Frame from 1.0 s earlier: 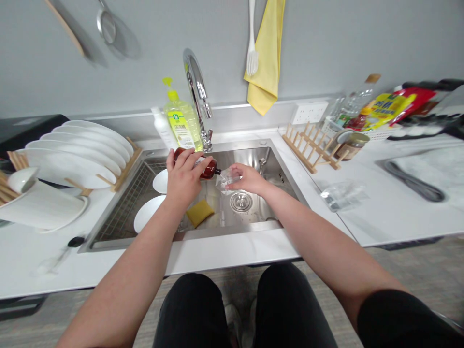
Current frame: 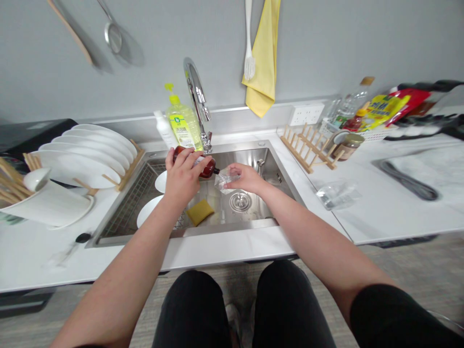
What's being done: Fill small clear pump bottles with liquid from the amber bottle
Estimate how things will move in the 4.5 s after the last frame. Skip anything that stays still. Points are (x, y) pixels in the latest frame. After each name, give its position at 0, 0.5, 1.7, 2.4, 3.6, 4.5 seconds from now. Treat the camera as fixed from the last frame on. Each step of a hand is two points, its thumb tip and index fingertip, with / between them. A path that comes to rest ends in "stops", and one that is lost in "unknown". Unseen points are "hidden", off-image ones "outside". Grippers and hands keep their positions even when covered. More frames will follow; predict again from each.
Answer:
amber bottle: (198, 162) (198, 158) (198, 151) (200, 144) (208, 137) (213, 134)
left hand: (197, 171)/(212, 159) (197, 167)/(214, 156) (196, 162)/(218, 153) (200, 159)/(222, 150) (209, 151)/(228, 148) (217, 153)/(233, 147)
right hand: (222, 188)/(226, 174) (223, 185)/(227, 172) (222, 184)/(225, 169) (221, 183)/(226, 168) (222, 181)/(226, 165) (222, 179)/(226, 162)

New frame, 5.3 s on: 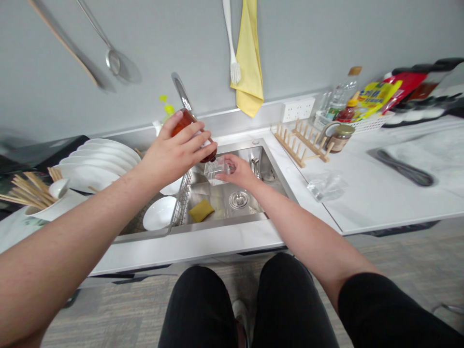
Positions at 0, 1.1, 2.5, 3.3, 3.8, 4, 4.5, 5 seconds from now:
amber bottle: (195, 136) (170, 192) (166, 244) stops
small clear square bottle: (218, 170) (217, 174) (236, 233) (235, 232) (236, 231) (235, 233) (248, 272) outside
white pump head with tube: (82, 254) (82, 254) (82, 254) (82, 254) (82, 254) (77, 252) (56, 332) hidden
left hand: (200, 156)/(219, 148) (185, 200)/(167, 182) (170, 260)/(169, 222) (175, 270)/(164, 218) (80, 256)/(64, 250) (88, 257)/(78, 252) (57, 337)/(62, 318) unknown
right hand: (213, 178)/(217, 161) (216, 184)/(217, 166) (235, 252)/(236, 222) (238, 248)/(237, 218) (238, 248)/(237, 219) (237, 249)/(237, 219) (247, 298)/(254, 248) outside

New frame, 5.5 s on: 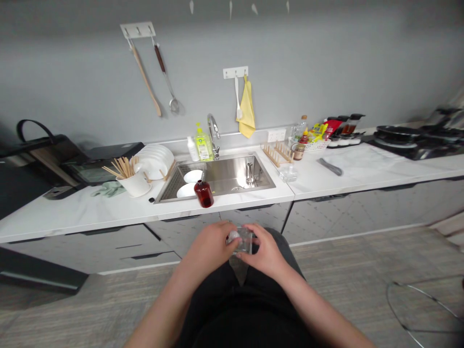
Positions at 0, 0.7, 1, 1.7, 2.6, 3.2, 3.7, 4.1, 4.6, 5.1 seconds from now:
small clear square bottle: (244, 242) (239, 243) (239, 243) (239, 243) (240, 247) (251, 218) (290, 180) (286, 177) (285, 172) (283, 170)
white pump head with tube: (233, 237) (229, 238) (230, 239) (231, 240) (233, 240) (249, 212) (295, 178) (291, 175) (288, 170) (285, 164)
left hand: (235, 238)/(236, 239) (228, 247)/(238, 234) (234, 246)/(243, 233) (229, 246)/(244, 229) (237, 246)/(241, 244) (230, 233)/(233, 218) unknown
right hand: (239, 253)/(241, 229) (237, 257)/(238, 231) (238, 255)/(238, 232) (238, 257)/(237, 234) (239, 263)/(238, 236) (253, 231)/(257, 213) (290, 185)/(305, 183) (287, 182)/(302, 181) (285, 178)/(300, 176) unknown

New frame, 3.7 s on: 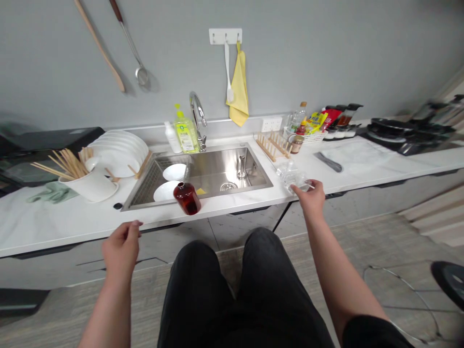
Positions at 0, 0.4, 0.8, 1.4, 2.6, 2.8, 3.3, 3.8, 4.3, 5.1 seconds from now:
amber bottle: (187, 198) (187, 198) (187, 198) (187, 198) (187, 198) (187, 198) (187, 198) (187, 198) (192, 198) (226, 245)
small clear square bottle: (297, 184) (292, 180) (291, 173) (287, 169) stops
white pump head with tube: (302, 181) (298, 178) (295, 170) (290, 163) stops
black bottle cap: (117, 206) (117, 206) (117, 206) (117, 206) (117, 205) (117, 205) (116, 205) (175, 180) (185, 186) (211, 244)
right hand: (292, 186)/(308, 183) (287, 181)/(304, 180) (283, 176)/(300, 174) unknown

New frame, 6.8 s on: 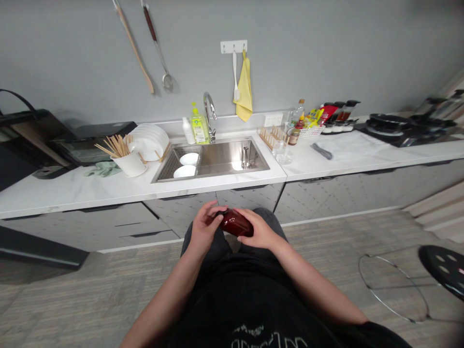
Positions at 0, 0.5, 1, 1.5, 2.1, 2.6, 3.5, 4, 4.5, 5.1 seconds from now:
amber bottle: (237, 223) (236, 225) (229, 221) (138, 184) (138, 173) (156, 171) (290, 160) (286, 157) stops
black bottle cap: (220, 217) (218, 217) (216, 207) (124, 174) (127, 163) (147, 160) (296, 150) (292, 147) stops
left hand: (222, 215)/(217, 204) (220, 213)/(220, 206) (224, 224)/(212, 208) (144, 184)/(120, 178) (146, 175)/(127, 173) (167, 174)/(152, 171) (196, 173)/(194, 172) (196, 172)/(194, 172) (192, 173)/(187, 179) (192, 174)/(186, 180)
right hand: (238, 239)/(232, 209) (235, 244)/(231, 212) (227, 238)/(228, 207) (253, 191)/(252, 187) (249, 169)/(254, 173) (249, 170)/(251, 171) (282, 162)/(296, 154) (283, 162)/(291, 161) (249, 162)/(259, 168) (249, 165)/(259, 169)

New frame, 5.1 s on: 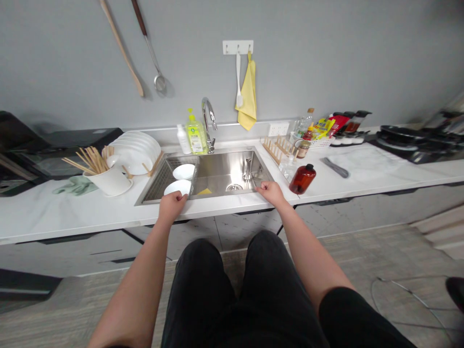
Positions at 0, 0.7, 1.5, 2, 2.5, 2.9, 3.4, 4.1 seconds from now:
amber bottle: (302, 179) (279, 208) (242, 256) (239, 256) (240, 261) (240, 261) (240, 261) (230, 185)
black bottle cap: (310, 167) (283, 194) (232, 244) (229, 250) (231, 261) (231, 257) (232, 255) (216, 170)
left hand: (186, 195)/(179, 203) (186, 195)/(179, 204) (231, 244)/(237, 230) (231, 252)/(226, 233) (230, 256)/(231, 242) (226, 253)/(230, 244) (230, 254)/(230, 247) (224, 178)/(217, 177)

